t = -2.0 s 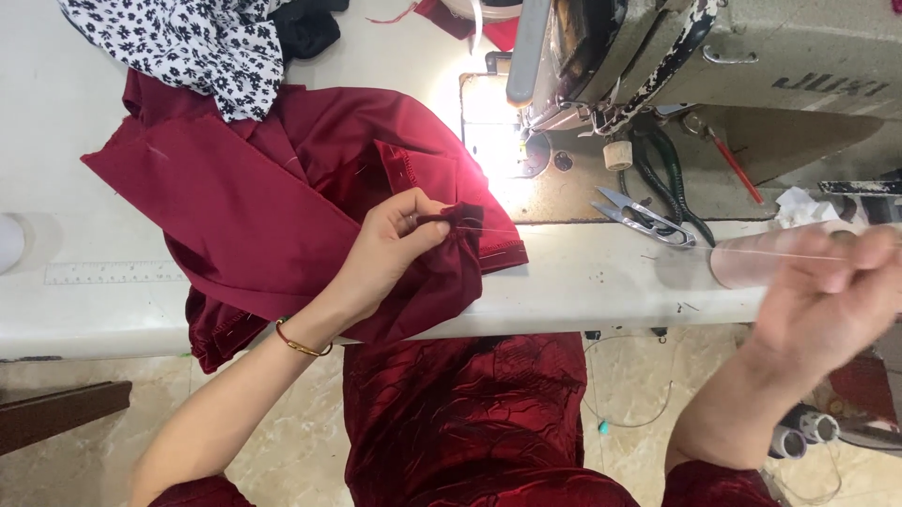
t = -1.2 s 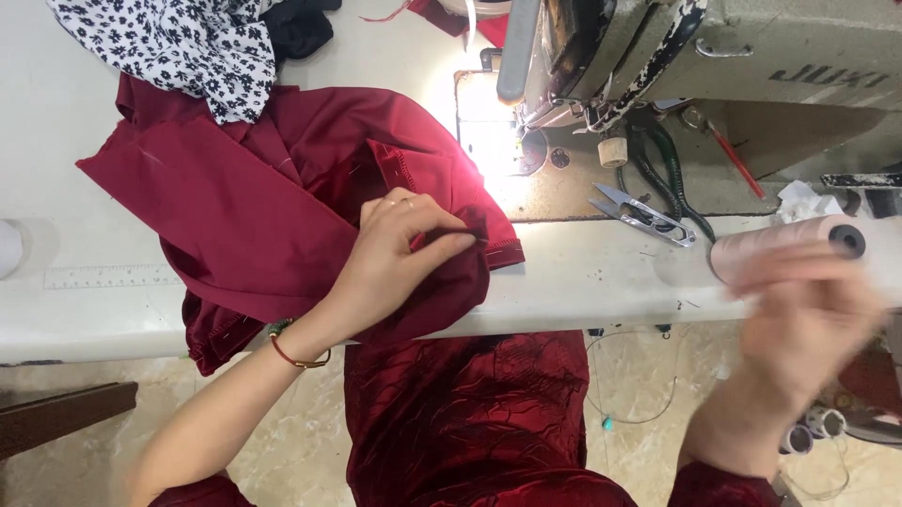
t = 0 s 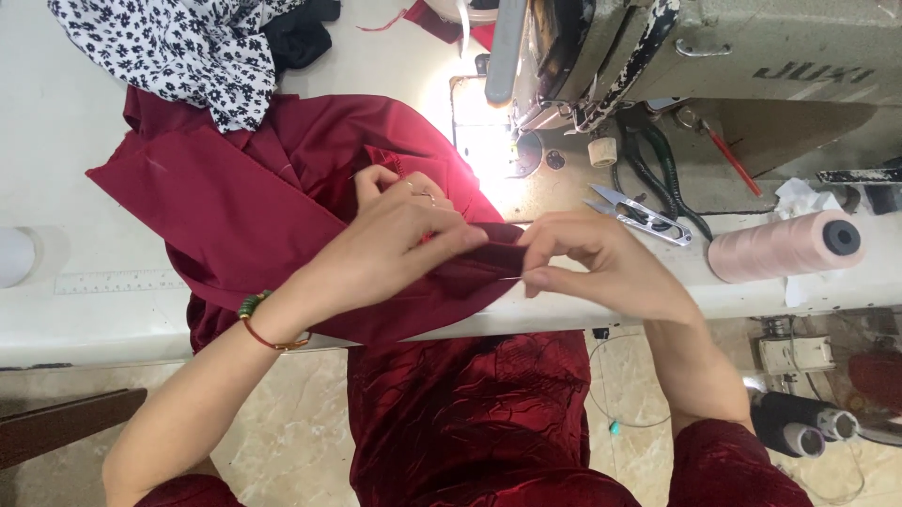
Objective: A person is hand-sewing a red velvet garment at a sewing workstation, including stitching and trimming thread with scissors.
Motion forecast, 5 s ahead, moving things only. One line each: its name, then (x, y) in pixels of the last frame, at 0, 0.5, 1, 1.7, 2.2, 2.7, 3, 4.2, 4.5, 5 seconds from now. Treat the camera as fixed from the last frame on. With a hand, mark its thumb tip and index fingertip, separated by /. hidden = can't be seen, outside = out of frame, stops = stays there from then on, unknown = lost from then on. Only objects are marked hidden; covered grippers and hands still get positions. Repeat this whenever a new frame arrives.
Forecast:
hand sewing needle with thread: (513, 279) (515, 257) (497, 253) hidden hidden (519, 250) (519, 252) hidden hidden hidden
left hand: (483, 233)/(442, 262) (470, 257)/(470, 252) (466, 267)/(465, 259) (491, 260)/(490, 255) (480, 275)/(479, 274) (466, 238)/(474, 232) (466, 235)/(468, 244) (477, 244)/(491, 227) (479, 239)/(480, 244) (464, 219)/(472, 235)
right hand: (525, 277)/(532, 288) (527, 259)/(539, 268) (510, 254)/(531, 260) (510, 265)/(493, 234) (551, 261)/(543, 263) (547, 239)/(547, 246) (545, 241)/(547, 246) (527, 246)/(527, 251) (516, 239)/(520, 247) (516, 240)/(517, 253)

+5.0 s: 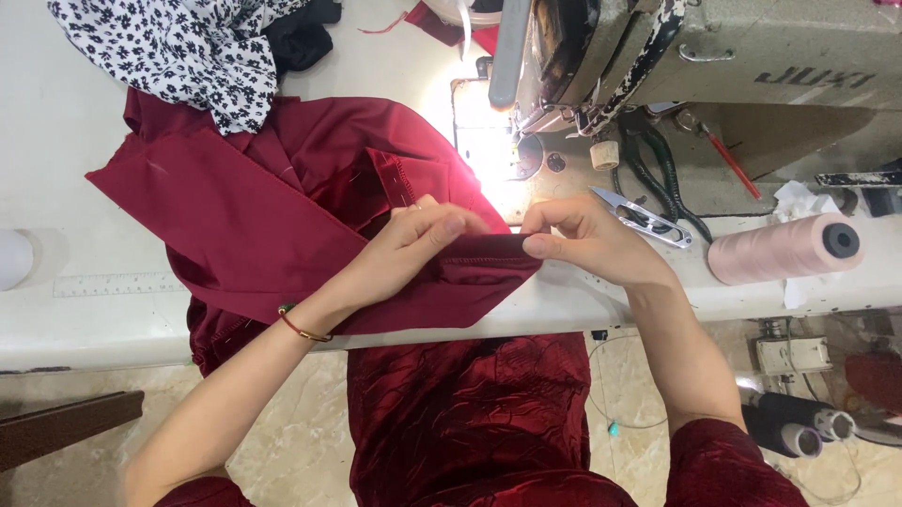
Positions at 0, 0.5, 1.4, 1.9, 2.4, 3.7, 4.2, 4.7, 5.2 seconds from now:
hand sewing needle with thread: hidden hidden (498, 250) hidden hidden hidden hidden hidden (542, 296)
left hand: (467, 222)/(474, 238) (476, 244)/(480, 249) (475, 268)/(468, 263) (478, 273)/(475, 269) (497, 259)/(497, 262) (454, 235)/(449, 241) (441, 229)/(426, 241) (460, 246)/(458, 252) (490, 280)/(489, 295)
right hand: (518, 243)/(519, 255) (522, 234)/(525, 251) (511, 252)/(499, 243) (506, 258)/(490, 252) (499, 262)/(495, 251) (755, 197)/(741, 193) outside/(887, 245) (898, 243)/(815, 261) (554, 309)/(547, 313)

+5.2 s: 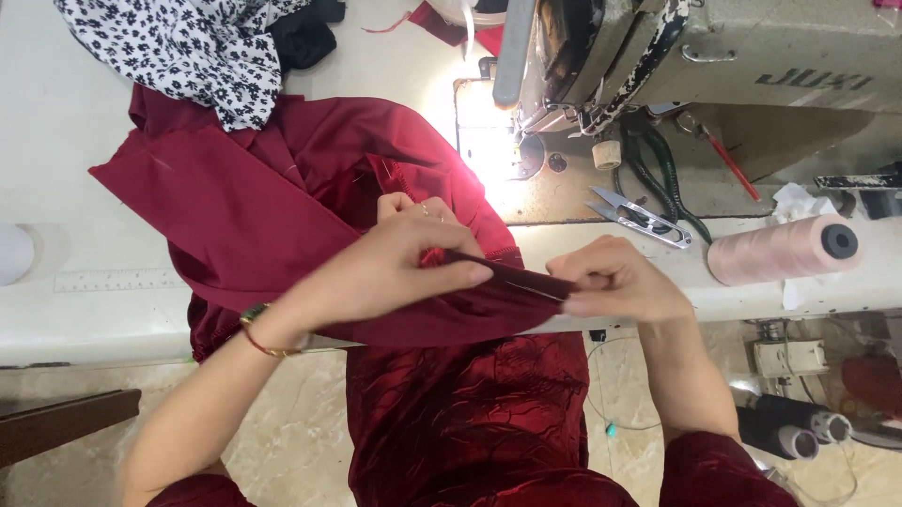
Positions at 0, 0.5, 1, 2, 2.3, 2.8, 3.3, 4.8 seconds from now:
hand sewing needle with thread: (543, 293) hidden hidden hidden (547, 253) (504, 269) stops
left hand: (492, 275)/(490, 291) (511, 269)/(463, 287) (483, 272)/(490, 250) (485, 264)/(485, 260) (486, 264)/(487, 260) (486, 262)/(485, 261) (481, 265)/(473, 266) (476, 266)/(476, 263)
right hand: (555, 306)/(548, 309) (526, 291)/(528, 294) (530, 267)/(529, 268) (560, 230)/(545, 211) (547, 261)/(541, 242) (515, 273)/(524, 282) (516, 267)/(533, 275) (524, 267)/(518, 261)

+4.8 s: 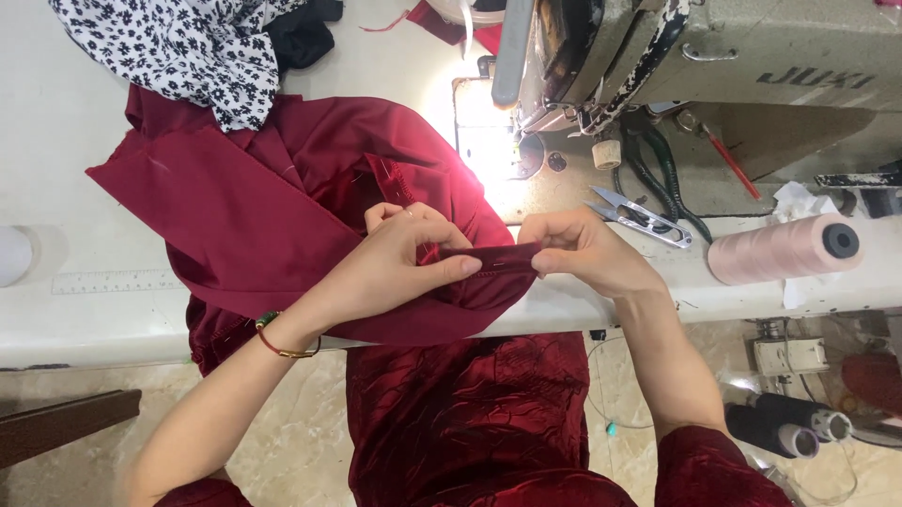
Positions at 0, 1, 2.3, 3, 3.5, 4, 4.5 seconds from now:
red velvet garment: (302, 217) (303, 219) (301, 218) (300, 220) (299, 221) (294, 215) (320, 209)
hand sewing needle with thread: (507, 263) (495, 253) hidden (495, 244) hidden hidden hidden
left hand: (476, 266)/(476, 263) (486, 276)/(477, 250) (504, 270)/(505, 256) (490, 249)/(488, 234) (475, 233)/(471, 224) (435, 219)/(424, 220) (436, 223)/(426, 219)
right hand: (524, 267)/(518, 261) (503, 251)/(519, 260) (512, 253)/(507, 223) (508, 259)/(501, 248) (740, 333)/(734, 281) outside (893, 239)/(893, 239)

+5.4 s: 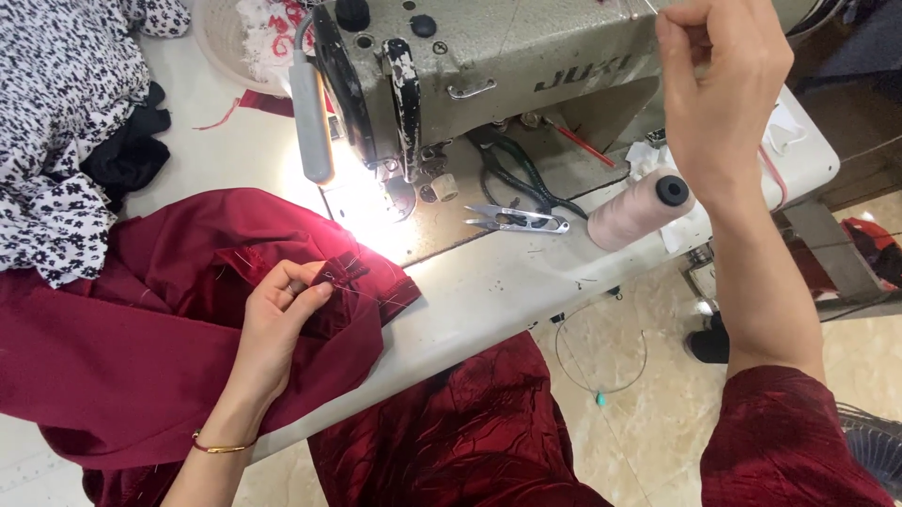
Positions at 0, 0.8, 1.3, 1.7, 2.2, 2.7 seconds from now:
red velvet garment: (183, 324) (177, 335) (144, 350) (166, 324) (128, 286) (161, 263)
left hand: (328, 288)/(318, 290) (343, 308)/(340, 297) (354, 441)/(342, 430) (73, 265)/(70, 308) (296, 287)/(296, 303) (321, 234)/(315, 258)
right hand: (682, 24)/(673, 43) (471, 273)/(447, 220) (419, 416)/(435, 397) (356, 371)/(306, 334) (368, 256)/(308, 215) (613, 220)/(707, 159)

